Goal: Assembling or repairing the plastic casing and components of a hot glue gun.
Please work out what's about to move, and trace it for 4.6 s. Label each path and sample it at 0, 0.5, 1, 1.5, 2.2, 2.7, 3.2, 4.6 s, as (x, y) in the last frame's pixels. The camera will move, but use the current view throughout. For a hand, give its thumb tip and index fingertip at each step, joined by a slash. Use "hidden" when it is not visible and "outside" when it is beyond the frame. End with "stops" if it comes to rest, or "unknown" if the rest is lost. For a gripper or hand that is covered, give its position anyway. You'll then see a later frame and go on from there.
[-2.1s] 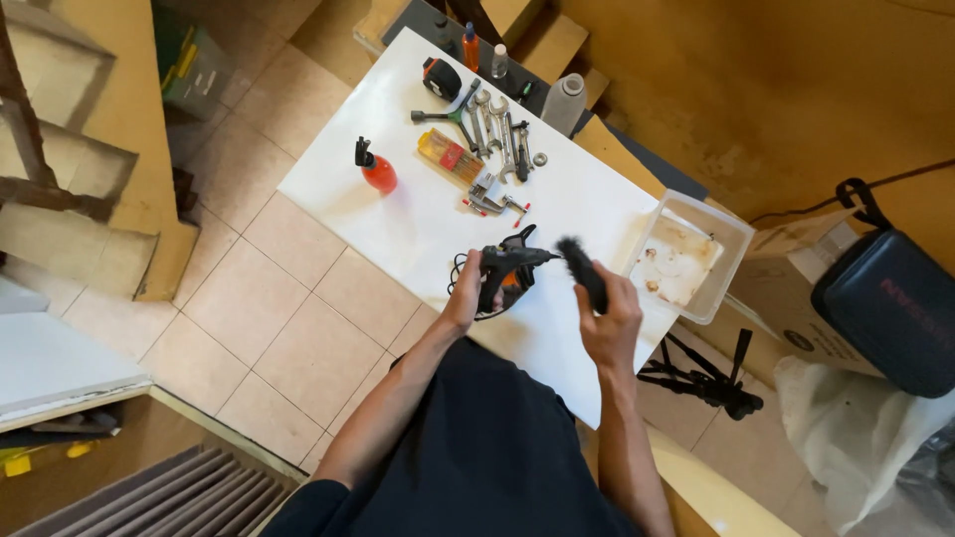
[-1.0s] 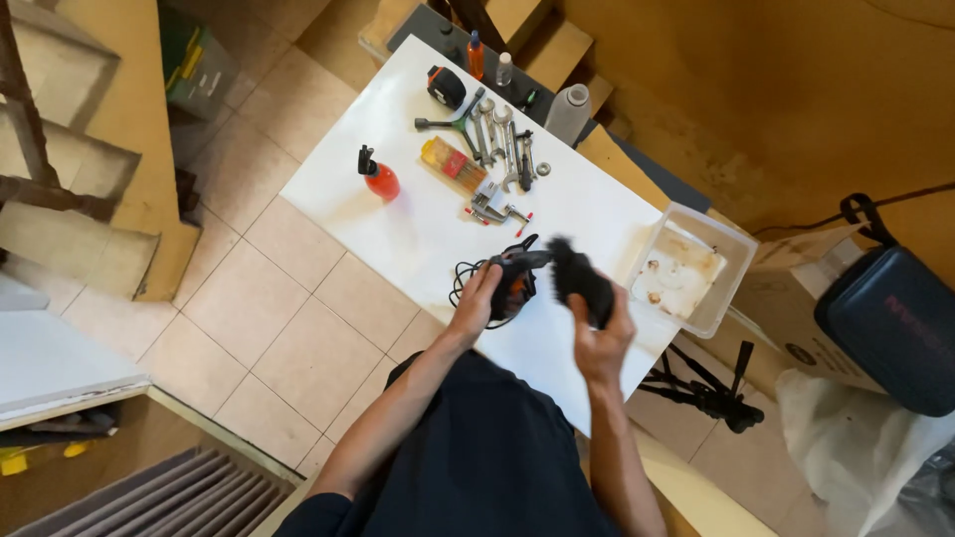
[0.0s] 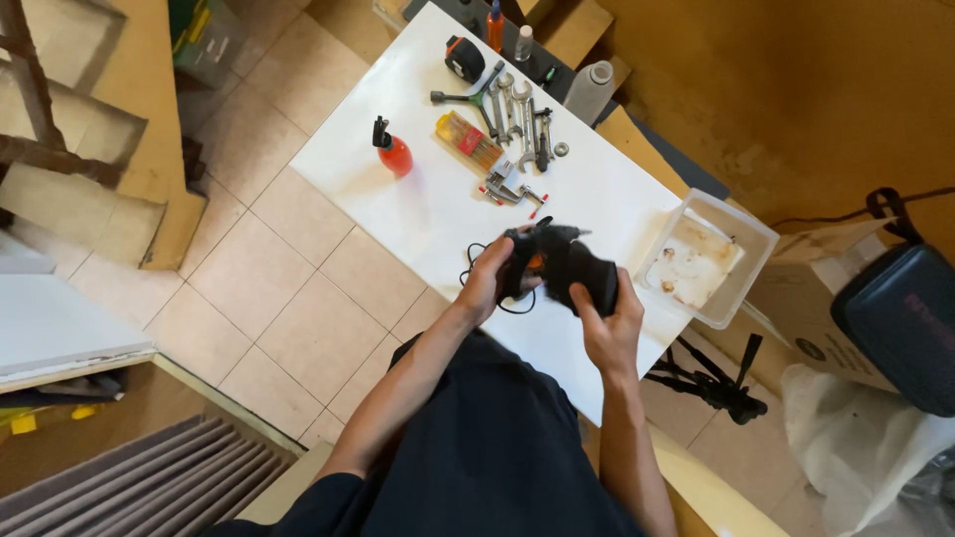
black hot glue gun: (525, 248) (530, 251) (534, 254) (533, 260) (532, 268) stops
black bristle brush: (582, 276) (587, 283) (589, 286) (581, 286) (563, 320) (560, 327) (585, 310) (570, 318)
left hand: (507, 236)/(533, 225) (505, 243)/(535, 233) (512, 244)/(539, 234) (523, 248)/(546, 234) (529, 248)/(543, 240) (534, 249)/(552, 242) (543, 250)/(560, 243) (531, 236)/(556, 232)
right hand: (574, 284)/(585, 273) (579, 292)/(588, 279) (582, 292)/(592, 279) (578, 297)/(586, 278) (554, 338)/(552, 303) (555, 349)/(550, 313) (575, 325)/(576, 290) (564, 340)/(560, 299)

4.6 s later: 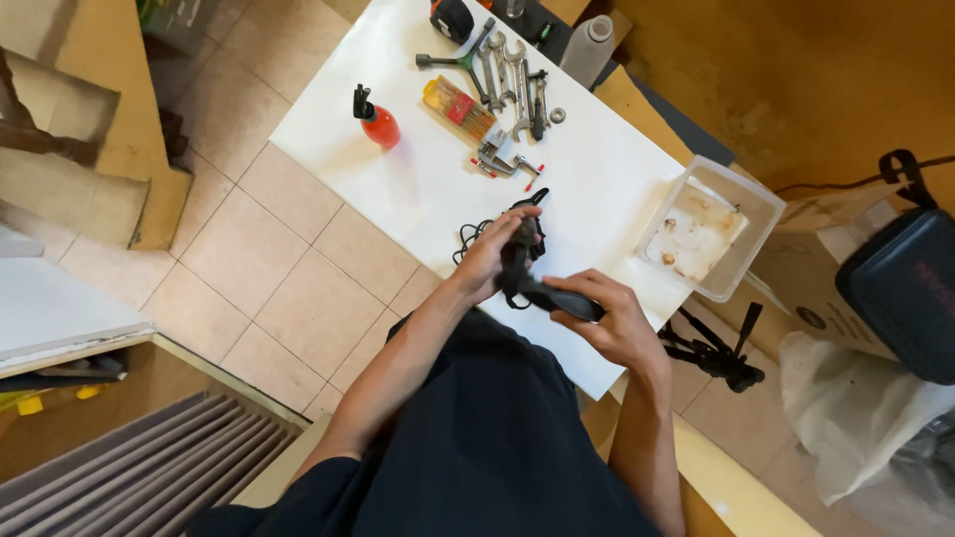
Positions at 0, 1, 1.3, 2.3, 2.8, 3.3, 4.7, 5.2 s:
black hot glue gun: (518, 249) (520, 250) (521, 240) (500, 205) (511, 213) stops
black bristle brush: (558, 300) (577, 256) (601, 243) (575, 255) (561, 252) (582, 244) (626, 226) (561, 266)
left hand: (514, 217)/(538, 211) (522, 226)/(545, 208) (511, 226)/(540, 211) (469, 202)/(494, 199) (484, 208)/(504, 204) (486, 214)/(509, 216) (479, 212)/(500, 217) (486, 206)/(514, 223)
right hand: (553, 322)/(547, 281) (578, 273)/(593, 242) (593, 256)/(615, 228) (570, 269)/(583, 237) (552, 265)/(563, 241) (568, 254)/(588, 226) (612, 234)/(637, 213) (547, 278)/(560, 242)

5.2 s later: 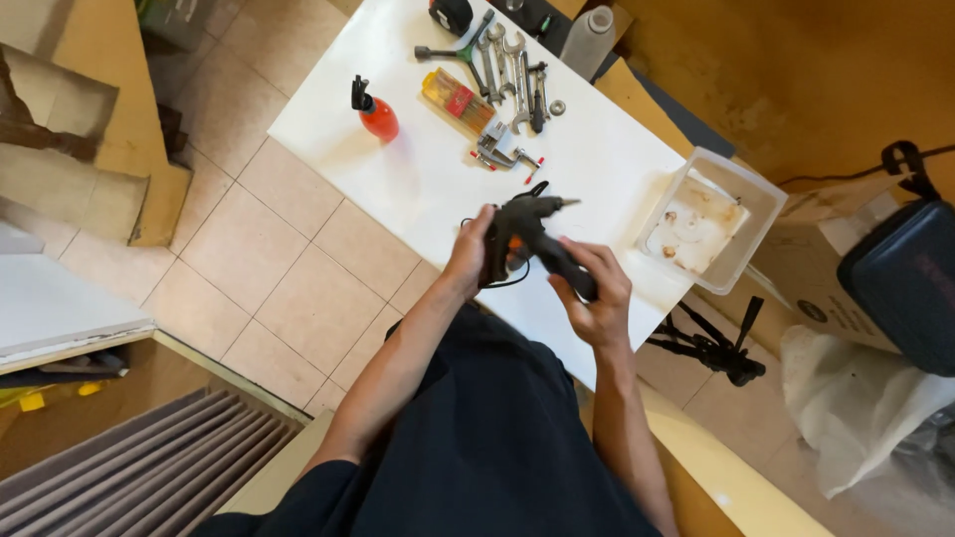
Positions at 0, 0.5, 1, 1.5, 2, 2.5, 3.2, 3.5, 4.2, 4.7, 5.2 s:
black hot glue gun: (513, 218) (512, 222) (512, 231) (534, 239) (553, 252) (547, 259) (523, 231) (511, 235) (504, 236) (505, 243) (502, 244)
black bristle brush: (564, 264) (558, 257) (578, 236) (601, 238) (623, 233) (620, 241) (597, 254) (567, 247) stops
left hand: (488, 205)/(516, 222) (493, 211)/(523, 225) (525, 240)/(522, 229) (525, 257)/(527, 233) (528, 273)/(541, 265) (528, 276)/(532, 263) (509, 221)/(523, 198) (505, 216)/(542, 206) (498, 226)/(530, 227) (498, 218)/(533, 201) (481, 233)/(532, 198)
right hand: (550, 276)/(562, 241) (548, 270)/(560, 235) (574, 251)/(591, 225) (594, 248)/(617, 229) (612, 242)/(632, 224) (617, 246)/(631, 237) (613, 259)/(612, 234) (572, 252)/(582, 231) (574, 253)/(583, 236) (573, 251)/(578, 225) (566, 253)/(573, 231)

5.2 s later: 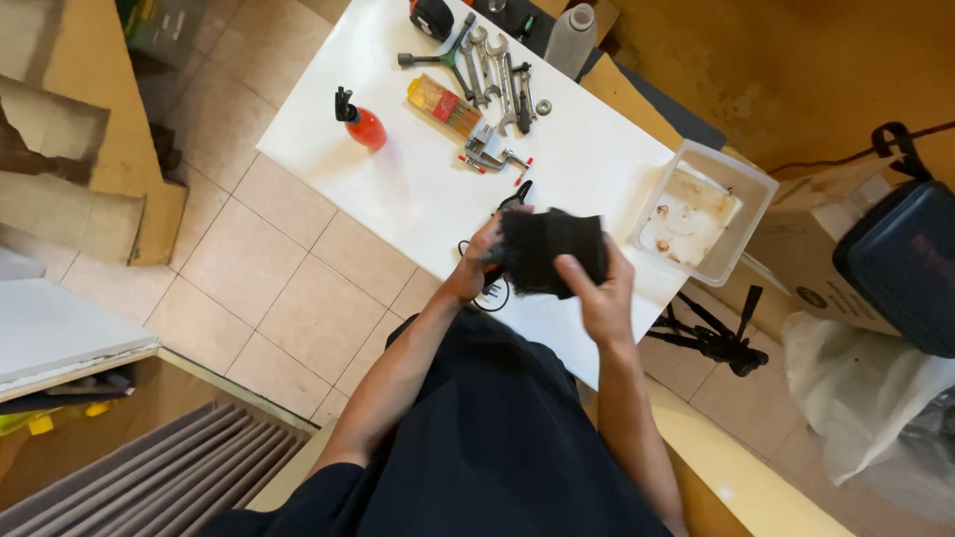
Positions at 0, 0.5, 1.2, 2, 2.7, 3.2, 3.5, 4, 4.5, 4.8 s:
black hot glue gun: (497, 249) (497, 238) (485, 233) (477, 245) (479, 232) (480, 233) (482, 227) (483, 221) (480, 228) (461, 223)
black bristle brush: (555, 251) (567, 242) (541, 258) (517, 268) (521, 268) (513, 292) (514, 283) (526, 274) (546, 255) (519, 286)
left hand: (474, 239)/(526, 202) (449, 207)/(523, 200) (452, 213)/(512, 233) (448, 217)/(489, 232) (449, 208)/(503, 222) (437, 212)/(490, 210) (440, 204)/(488, 194) (430, 211)/(492, 203) (433, 214)/(489, 207) (404, 209)/(469, 200)
right hand: (560, 257)/(567, 234) (562, 249)/(581, 236) (534, 270)/(546, 237) (518, 286)/(525, 254) (521, 278)/(531, 262) (513, 303)/(520, 287) (514, 295)/(523, 280) (529, 275)/(533, 255) (547, 264)/(555, 249) (517, 299)/(525, 282)

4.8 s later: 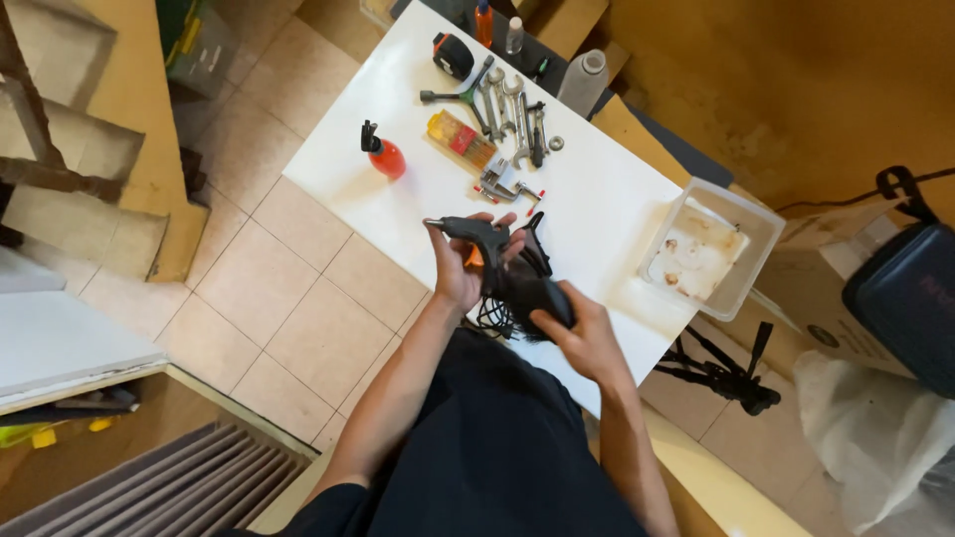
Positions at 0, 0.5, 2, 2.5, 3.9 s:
black hot glue gun: (480, 237) (501, 245) (496, 243) (497, 243) (488, 232)
black bristle brush: (536, 301) (574, 267) (528, 301) (544, 314) (543, 305)
left hand: (426, 221)/(489, 215) (449, 223)/(515, 228) (453, 218)/(508, 226) (446, 218)/(507, 226) (443, 211)/(493, 218)
right hand: (533, 313)/(541, 297) (569, 279)/(588, 253) (533, 315)/(537, 298) (541, 331)/(533, 300) (540, 326)/(538, 290)

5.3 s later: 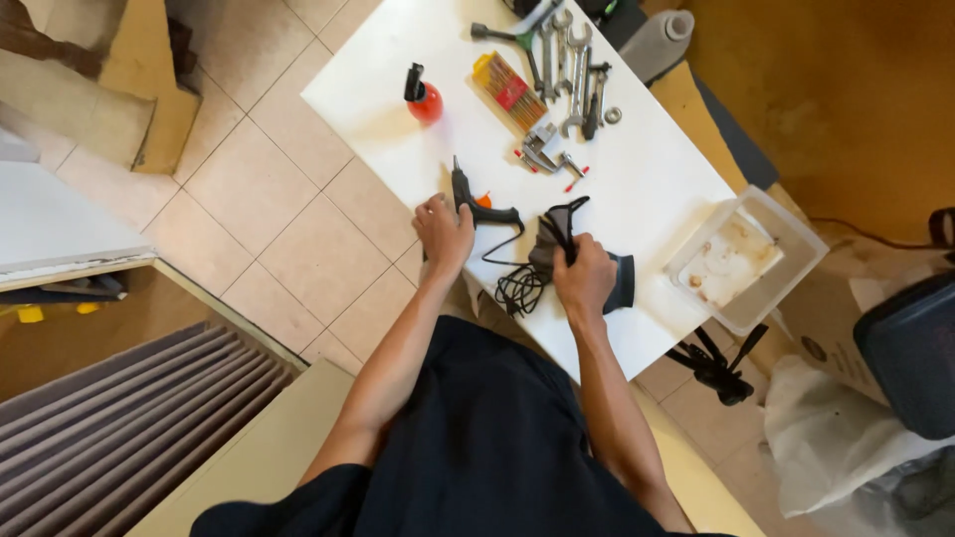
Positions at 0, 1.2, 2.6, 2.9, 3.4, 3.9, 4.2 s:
black hot glue gun: (472, 204) (164, 275) (164, 275) (164, 275) (164, 275) (164, 275) (389, 202)
dark gray cloth with black trim: (554, 239) (364, 212) (368, 221) (365, 223) (443, 228) (523, 232) (555, 220)
orange spray bottle: (424, 98) (363, 242) (367, 151) (383, 146) (377, 114) stops
left hand: (464, 207)/(440, 194) (347, 199)/(369, 190) (366, 216)/(367, 203) (361, 214)/(373, 211) (438, 208)/(422, 186) (493, 233)/(477, 194) (466, 207)/(427, 194)
right hand: (558, 249)/(573, 244) (405, 202)/(402, 180) (390, 140)/(397, 120) (395, 147)/(417, 113) (469, 212)/(441, 205) (541, 221)/(522, 222) (564, 229)/(568, 203)

